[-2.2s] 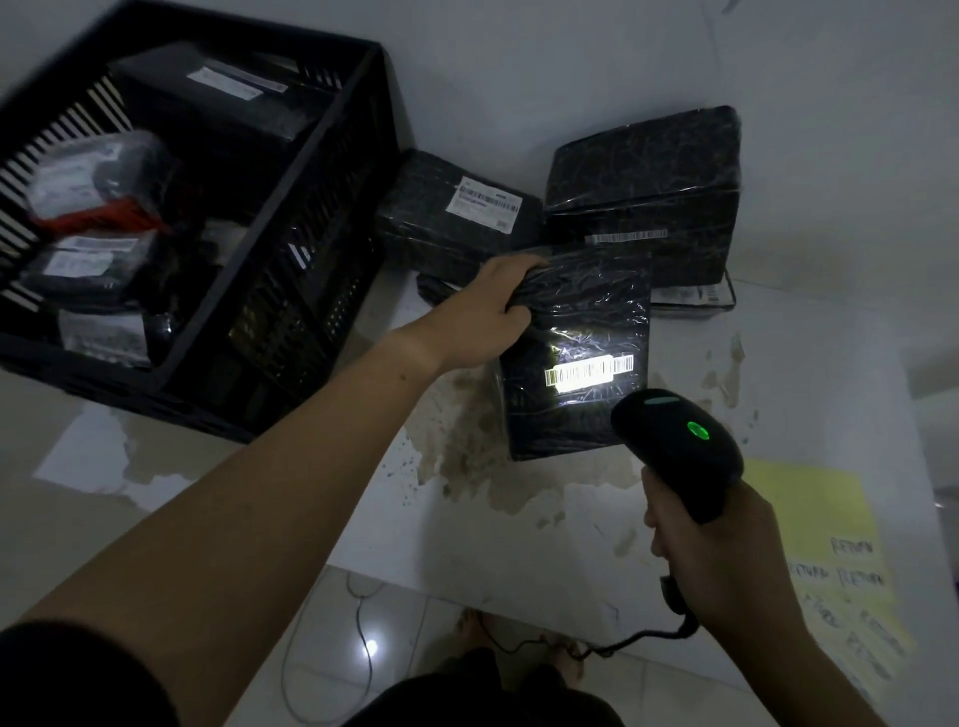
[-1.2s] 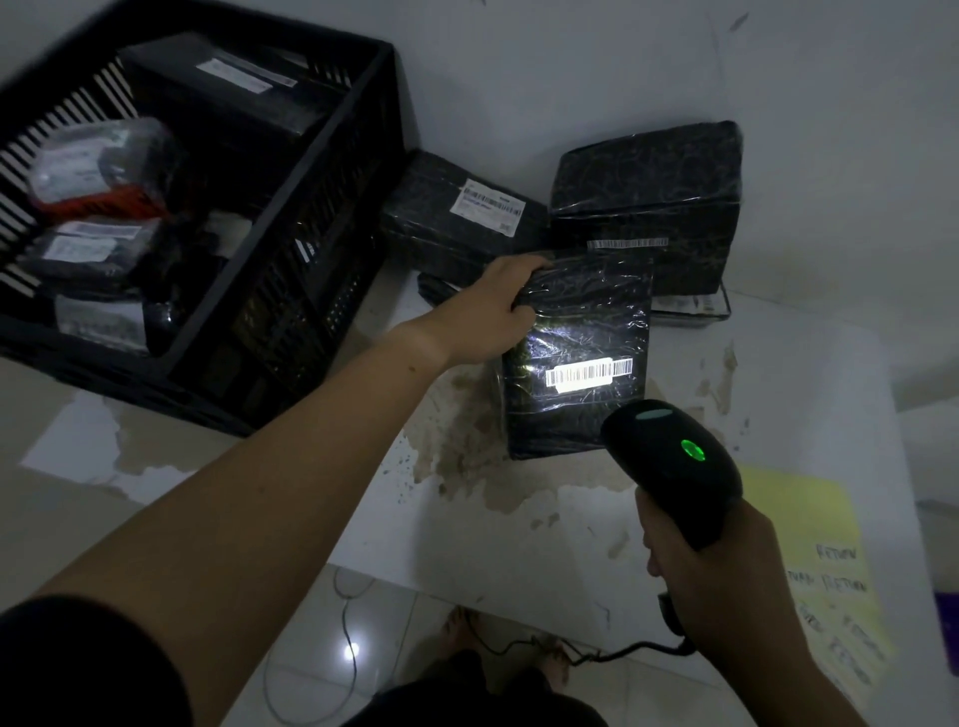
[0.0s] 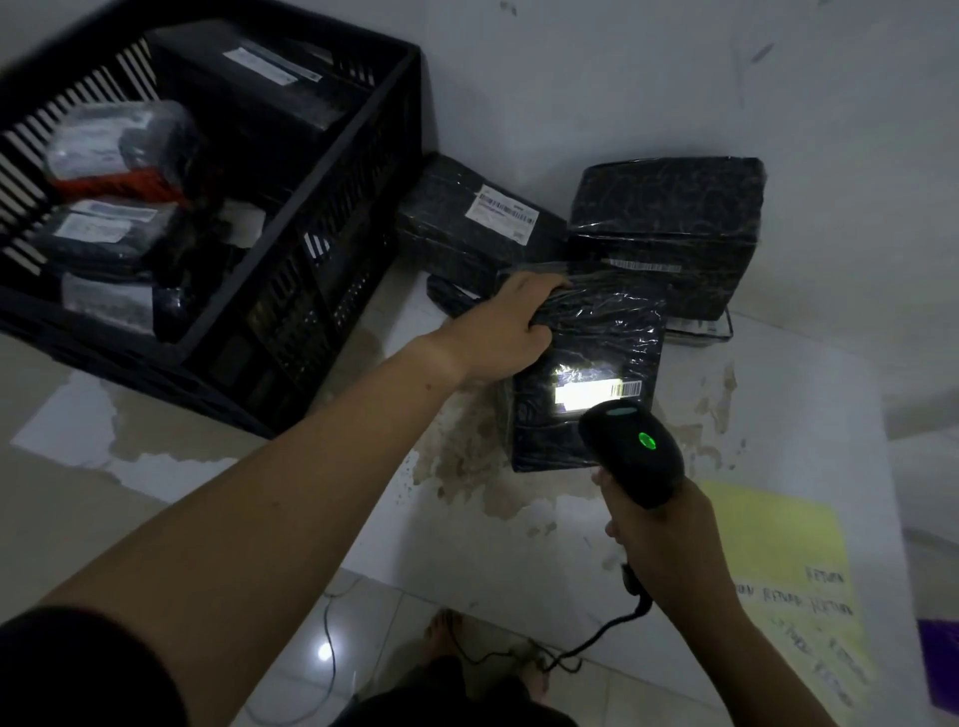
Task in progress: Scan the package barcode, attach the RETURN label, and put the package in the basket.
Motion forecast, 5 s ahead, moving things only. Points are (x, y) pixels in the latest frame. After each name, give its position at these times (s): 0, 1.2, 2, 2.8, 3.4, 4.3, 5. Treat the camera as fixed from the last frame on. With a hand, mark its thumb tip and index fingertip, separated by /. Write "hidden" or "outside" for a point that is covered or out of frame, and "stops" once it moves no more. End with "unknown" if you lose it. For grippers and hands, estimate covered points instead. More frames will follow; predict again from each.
black wrapped package: (584, 372) (572, 387) (573, 388) (574, 391) (571, 387) (574, 387) (577, 407)
black barcode scanner: (637, 462) (678, 500) (672, 513) (671, 496) (669, 506) (670, 514) (748, 458)
left hand: (542, 326)/(565, 283) (539, 334)/(547, 295) (539, 337)/(550, 296) (541, 339)/(553, 296) (539, 336)/(550, 295) (537, 337)/(549, 294) (545, 345)/(548, 312)
right hand: (603, 481)/(612, 509) (641, 520)/(641, 538) (641, 540)/(648, 560) (636, 524)/(657, 549) (637, 536)/(652, 553) (638, 550)/(655, 568) (706, 464)/(752, 448)

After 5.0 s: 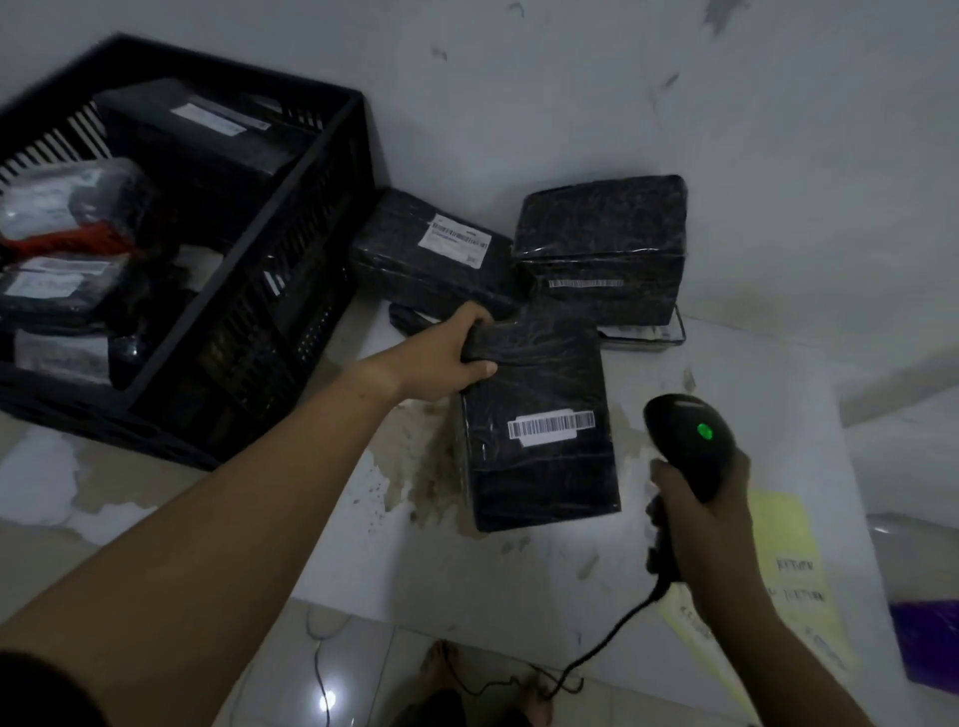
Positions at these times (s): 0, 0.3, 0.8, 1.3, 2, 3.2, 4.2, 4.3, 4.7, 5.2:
black wrapped package: (538, 420) (541, 439) (528, 428) stops
black barcode scanner: (689, 454) (656, 433) (621, 442) stops
left hand: (494, 362)/(495, 330) (504, 370)/(510, 346) (541, 399)/(540, 357) (740, 589)/(748, 546) (745, 600)/(752, 531) (746, 604)/(799, 532) (740, 615)/(801, 533) stops
right hand: (649, 463)/(690, 444) (633, 439)/(680, 422) (644, 463)/(659, 473) (805, 589)/(815, 563) (802, 575)/(809, 557) (809, 588)/(812, 584) (811, 584)/(813, 578) (814, 583)/(813, 576) (811, 580)/(812, 583) (812, 580)/(815, 586)

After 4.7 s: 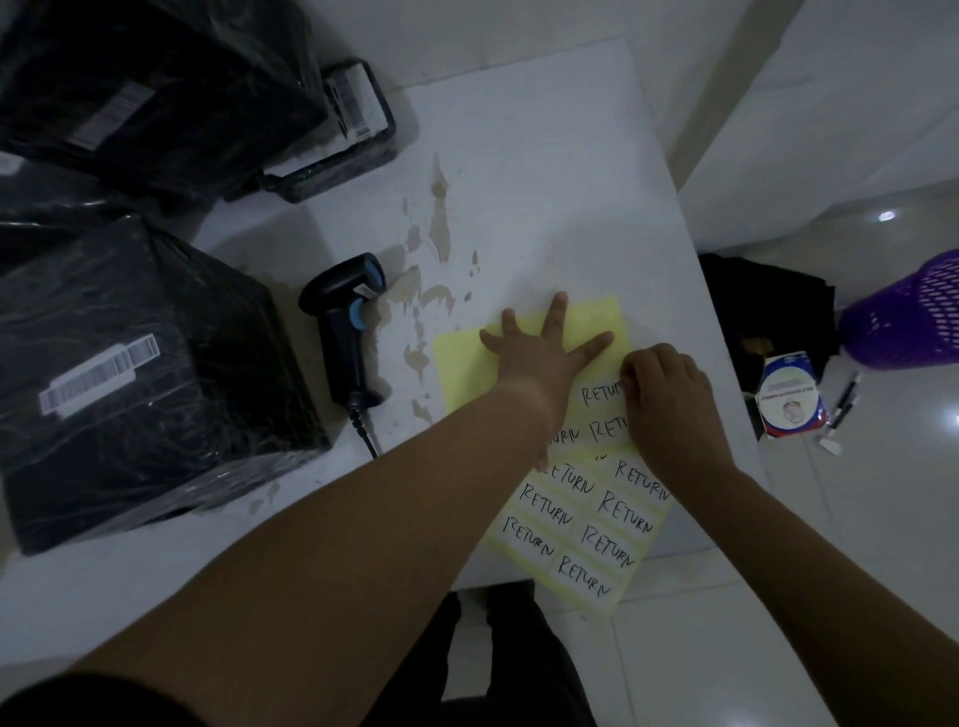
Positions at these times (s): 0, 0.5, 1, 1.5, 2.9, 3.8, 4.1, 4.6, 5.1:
black wrapped package: (145, 384) (145, 384) (145, 384) (145, 384) (145, 384) (128, 376) (103, 392) outside hidden
white RETURN label: (604, 393) (604, 393) (602, 394) (604, 393) outside outside outside hidden hidden
left hand: (537, 463)/(605, 323) (537, 462)/(604, 322) (538, 463)/(605, 322) (539, 462)/(611, 322) outside (57, 446)/outside (0, 451)/outside outside unknown
right hand: (632, 376)/(633, 378) (631, 377)/(636, 381) (624, 376)/(625, 377) (627, 385)/(631, 381) (19, 447)/(2, 460) (92, 496)/(136, 412) (87, 467)/(135, 384) outside unknown

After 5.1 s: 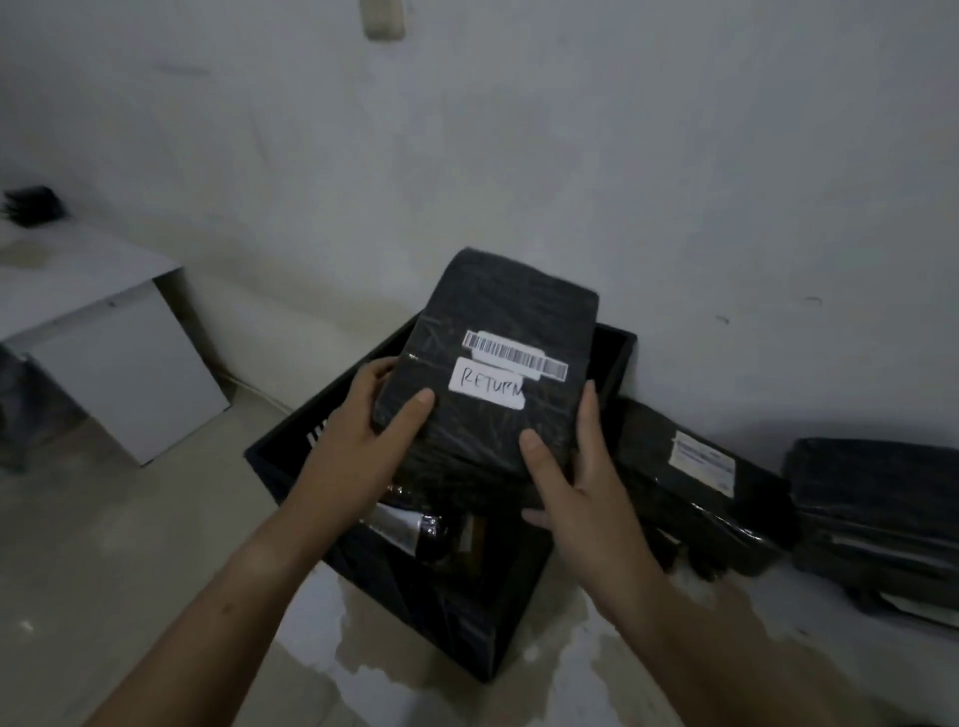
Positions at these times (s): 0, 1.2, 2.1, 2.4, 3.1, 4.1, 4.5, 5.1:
black wrapped package: (491, 375) (486, 432) (485, 445) (473, 463) (477, 455) stops
black wrapped package: (877, 517) (877, 517) (877, 517) (877, 517) (877, 517) (900, 515) (776, 666) (755, 659)
white RETURN label: (489, 384) (448, 467) hidden hidden hidden hidden hidden hidden
left hand: (426, 391)/(415, 354) (400, 466)/(404, 406) (411, 505)/(397, 465) (382, 502)/(385, 446) (527, 643)/(514, 530) (877, 523)/(838, 477) (741, 667)/(737, 610) (730, 665)/(713, 626)
right hand: (527, 426)/(599, 366) (463, 530)/(584, 446) (484, 542)/(527, 479) (482, 576)/(516, 494) (560, 632)/(618, 531) outside outside outside

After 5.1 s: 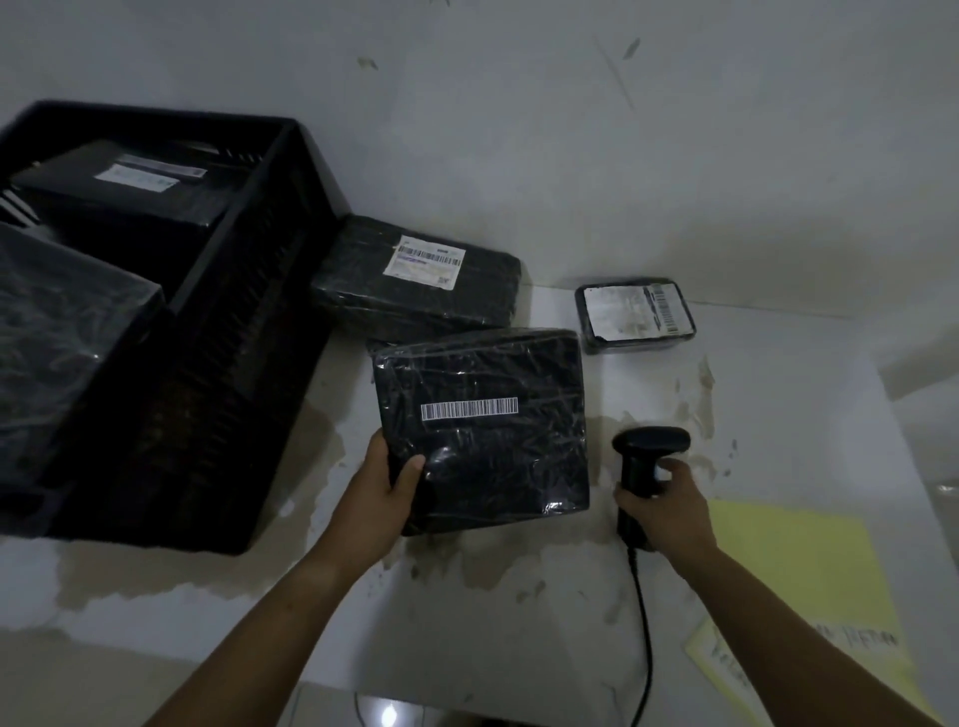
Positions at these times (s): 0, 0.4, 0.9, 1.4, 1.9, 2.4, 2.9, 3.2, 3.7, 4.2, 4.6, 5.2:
black wrapped package: (481, 430) (495, 442) (500, 449) (498, 444) (498, 440) (499, 439) (498, 440) (500, 441) (518, 434) (516, 434) (497, 436) (492, 436)
black barcode scanner: (644, 472) (620, 522) (538, 570) (536, 590) (540, 604) (551, 621) (535, 579) (513, 572) (551, 521) (539, 528) (534, 542) (523, 563)
left hand: (416, 451)/(411, 421) (428, 480)/(420, 438) (432, 497)/(417, 448) (430, 489)/(418, 447) (428, 483)/(419, 448) (426, 481)/(417, 447) (428, 482)/(417, 445) (430, 483)/(417, 444) (429, 472)/(418, 421) (425, 475)/(418, 424) (415, 479)/(408, 437) (415, 480)/(400, 440)
right hand: (614, 493)/(652, 466) (587, 550)/(586, 583) (512, 617)/(502, 592) (506, 645)/(495, 628) (517, 672)/(501, 638) (516, 682)/(505, 647) (506, 633)/(495, 626) (478, 618)/(481, 587) (510, 541)/(525, 576) (498, 546)/(500, 567) (491, 564)/(489, 579) (481, 602)/(478, 611)

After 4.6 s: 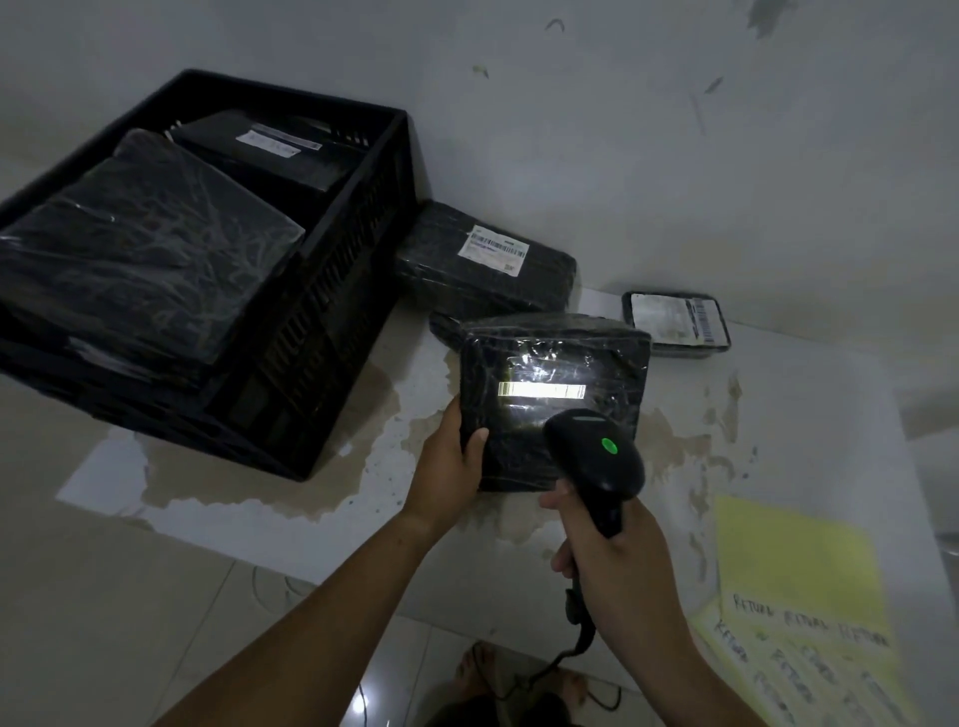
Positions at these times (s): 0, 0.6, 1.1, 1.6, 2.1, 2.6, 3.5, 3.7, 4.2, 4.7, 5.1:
black barcode scanner: (598, 468) (589, 482) (586, 486) (586, 477) (583, 468) (556, 461) (589, 456) (587, 456) (575, 450) (555, 435) (552, 432)
right hand: (561, 480)/(552, 498) (550, 509)/(543, 520) (547, 512)/(533, 520) (544, 498)/(534, 498) (543, 495)/(528, 494) (517, 487)/(510, 501) (545, 478)/(546, 492) (549, 476)/(536, 492) (539, 466)/(545, 514) (524, 454)/(534, 504) (523, 450)/(531, 485)

